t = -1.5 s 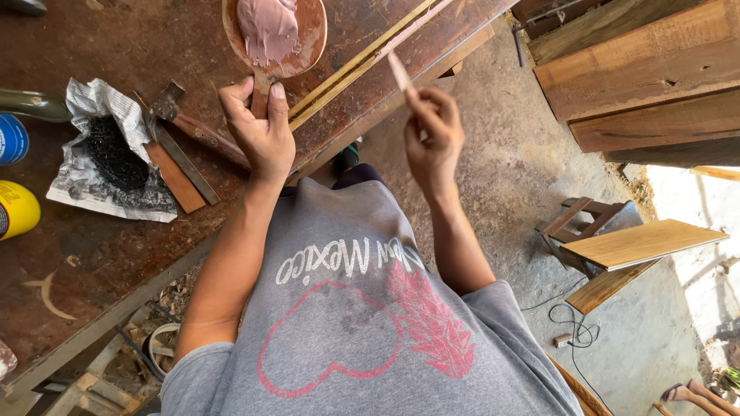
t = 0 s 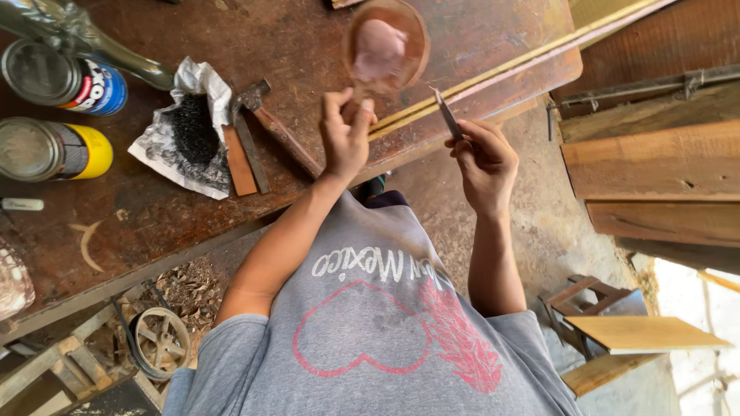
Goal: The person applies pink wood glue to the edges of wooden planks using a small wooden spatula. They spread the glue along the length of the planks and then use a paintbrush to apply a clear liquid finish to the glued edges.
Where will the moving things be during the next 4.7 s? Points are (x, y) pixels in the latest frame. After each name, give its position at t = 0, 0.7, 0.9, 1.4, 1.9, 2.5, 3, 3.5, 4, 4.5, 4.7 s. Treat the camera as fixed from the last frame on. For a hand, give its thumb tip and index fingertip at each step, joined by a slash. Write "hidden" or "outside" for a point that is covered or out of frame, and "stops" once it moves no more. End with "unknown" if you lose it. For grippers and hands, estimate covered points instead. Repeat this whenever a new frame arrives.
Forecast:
round wooden paddle with pink glue: (385, 47) (416, 44) (420, 46) (426, 52) (392, 55) (384, 52) (382, 53) (406, 49) (424, 55) (418, 60) (414, 60)
small spatula knife: (449, 118) (464, 130) (488, 132) (487, 129) (453, 111) (449, 104) (452, 100) (446, 142) (449, 85) (431, 85) (433, 114)
left hand: (369, 102)/(354, 96) (389, 96)/(380, 89) (392, 97)/(386, 89) (394, 99)/(387, 89) (376, 101)/(362, 93) (372, 95)/(356, 87) (369, 95)/(354, 89) (386, 92)/(373, 87) (394, 100)/(382, 87) (391, 103)/(377, 92) (386, 102)/(373, 93)
right hand: (459, 141)/(458, 120) (466, 162)/(471, 142) (485, 156)/(490, 141) (486, 147)/(488, 130) (472, 134)/(469, 115) (467, 128)/(464, 111) (454, 137)/(451, 119) (456, 150)/(451, 139) (472, 114)/(465, 94) (453, 110)/(445, 91) (453, 127)/(445, 111)

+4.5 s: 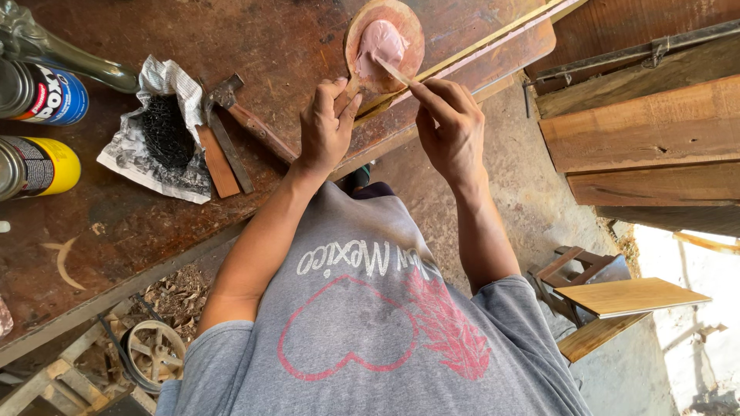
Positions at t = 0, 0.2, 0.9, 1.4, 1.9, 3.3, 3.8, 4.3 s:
round wooden paddle with pink glue: (384, 47) (380, 48) (328, 53) (325, 63) (329, 63) (342, 63) (249, 118) (173, 30)
small spatula knife: (399, 76) (404, 107) (402, 110) (402, 112) (380, 149) (520, 121) (710, 8) hidden
long grooved wooden plank: (480, 49) (480, 49) (480, 49) (480, 49) (480, 49) (480, 49) (609, 62) (546, 41)
left hand: (358, 96)/(343, 85) (353, 95)/(338, 86) (325, 93)/(314, 92) (322, 97)/(311, 96) (326, 98)/(316, 95) (341, 113)/(329, 109) (262, 158)/(253, 163) (199, 77)/(198, 80)
right hand: (424, 103)/(413, 83) (426, 120)/(416, 104) (424, 142)/(418, 123) (414, 150)/(407, 133) (392, 165)/(384, 148) (520, 146)/(532, 130) (662, 22)/outside (642, 75)/(653, 64)

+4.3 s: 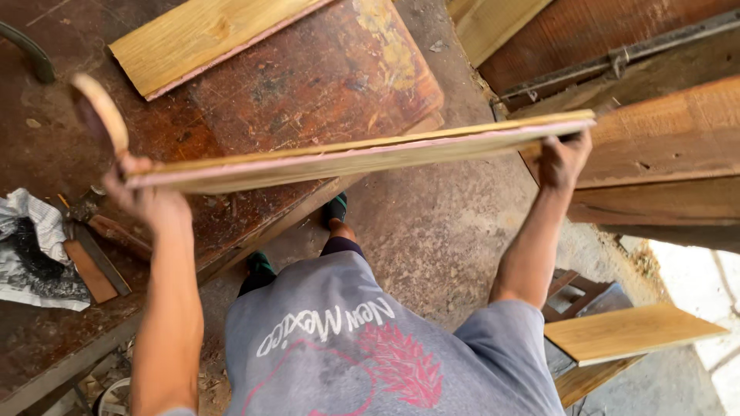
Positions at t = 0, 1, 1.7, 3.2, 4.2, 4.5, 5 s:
round wooden paddle with pink glue: (99, 116) (151, 125) (73, 125) (79, 63) (128, 88) (197, 85) (355, 76)
small spatula knife: hidden hidden (231, 185) outside (405, 110) (398, 111) (396, 113)
long grooved wooden plank: (364, 156) (255, 90) (178, 36) (303, 50) (329, 88) (325, 90) (312, 97)
left hand: (127, 154)/(130, 155) (201, 179)/(194, 163) (144, 174)/(122, 162) (159, 127)/(145, 114) (185, 137)/(160, 121) (58, 188)/(60, 177) (338, 131)/(311, 99)
right hand: (549, 131)/(561, 119) (275, 210)/(297, 211) (200, 174)/(209, 175) outside (413, 84)/(413, 58) (404, 85)/(407, 61) (396, 92)/(401, 68)

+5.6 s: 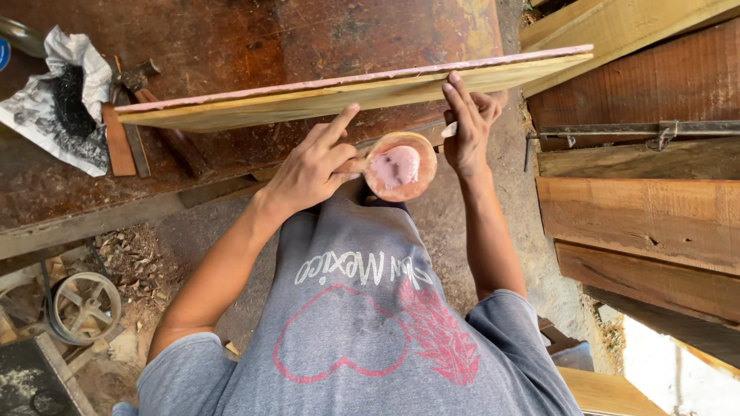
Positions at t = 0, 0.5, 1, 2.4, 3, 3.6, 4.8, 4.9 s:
round wooden paddle with pink glue: (400, 166) (396, 124) (396, 108) (401, 116) (399, 128) (396, 123) (400, 127) (401, 126)
small spatula knife: (451, 129) (450, 123) (438, 143) (529, 101) (583, 104) (580, 91) (559, 94) (573, 87)
long grooved wooden plank: (358, 95) (353, 92) (332, 87) (321, 98) (343, 101) (341, 94) stops
left hand: (357, 173)/(347, 160) (347, 130)/(343, 127) (350, 125)/(345, 110) (359, 135)/(353, 124) (368, 143)/(356, 126) stops
right hand: (450, 106)/(448, 82) (448, 102)/(444, 79) (447, 160)/(452, 143) (520, 126)/(532, 106) (559, 123)/(575, 110) (573, 110)/(585, 95) (559, 113)/(567, 97) (555, 116)/(564, 100)

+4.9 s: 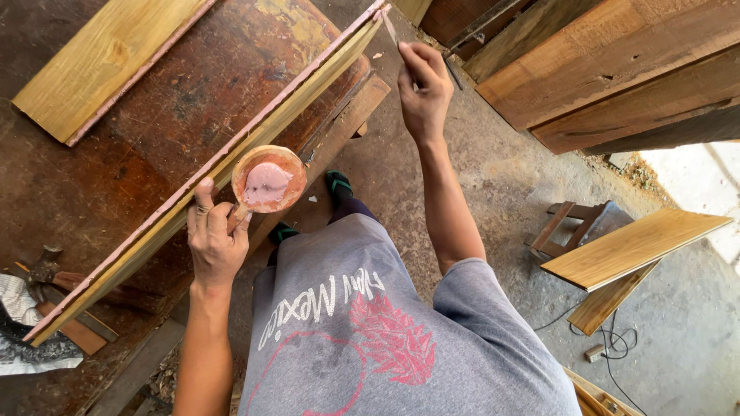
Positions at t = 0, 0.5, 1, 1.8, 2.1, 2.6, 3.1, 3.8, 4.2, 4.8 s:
round wooden paddle with pink glue: (269, 179) (270, 178) (268, 176) (269, 167) (268, 167) (265, 167) (252, 169) (247, 156) stops
small spatula knife: (393, 36) (380, 53) (375, 42) (367, 40) (388, 25) (353, 60) (289, 182) (294, 148) (334, 41) (321, 71)
left hand: (250, 210)/(228, 208) (250, 208)/(228, 205) (248, 207)/(227, 203) (247, 199)/(226, 196) (245, 200)/(224, 199) (241, 199)/(219, 199) (234, 208)/(211, 210) (233, 195)/(209, 196) stops
right hand: (399, 71)/(394, 54) (405, 64)/(397, 51) (380, 77)/(379, 58) (378, 74)/(372, 58) (398, 60)/(391, 42) (367, 79)/(360, 64) (327, 181)/(304, 174) (326, 156)/(306, 146) (344, 78)/(338, 61) (349, 91)/(336, 76)

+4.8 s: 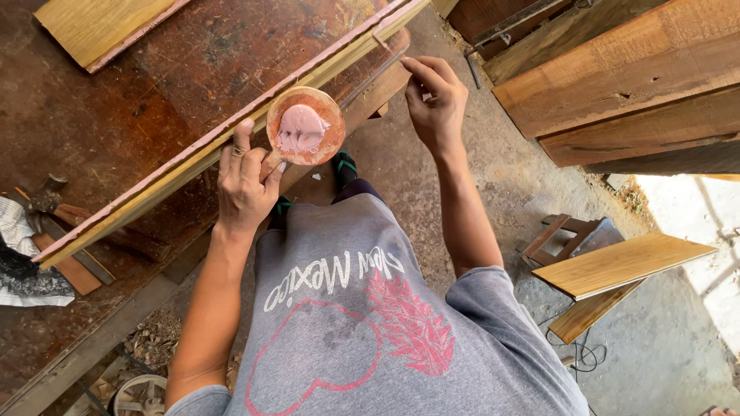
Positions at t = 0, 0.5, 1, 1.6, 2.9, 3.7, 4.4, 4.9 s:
round wooden paddle with pink glue: (305, 127) (303, 123) (305, 122) (304, 125) (289, 120) (291, 115) (293, 119) (293, 121)
small spatula knife: (388, 50) (408, 20) (388, 55) (354, 73) (329, 86) (304, 147) (345, 64) (308, 71)
left hand: (284, 160)/(260, 156) (283, 159)/(259, 155) (282, 159)/(258, 155) (280, 159)/(256, 157) (268, 160)/(245, 157) (266, 155)/(241, 149) stops
right hand: (411, 73)/(402, 57) (428, 52)/(422, 36) (400, 81)/(393, 65) (372, 94)/(363, 77) (358, 116)/(343, 102) (344, 162)/(324, 151) (361, 91)/(348, 77) (332, 101)/(317, 85)

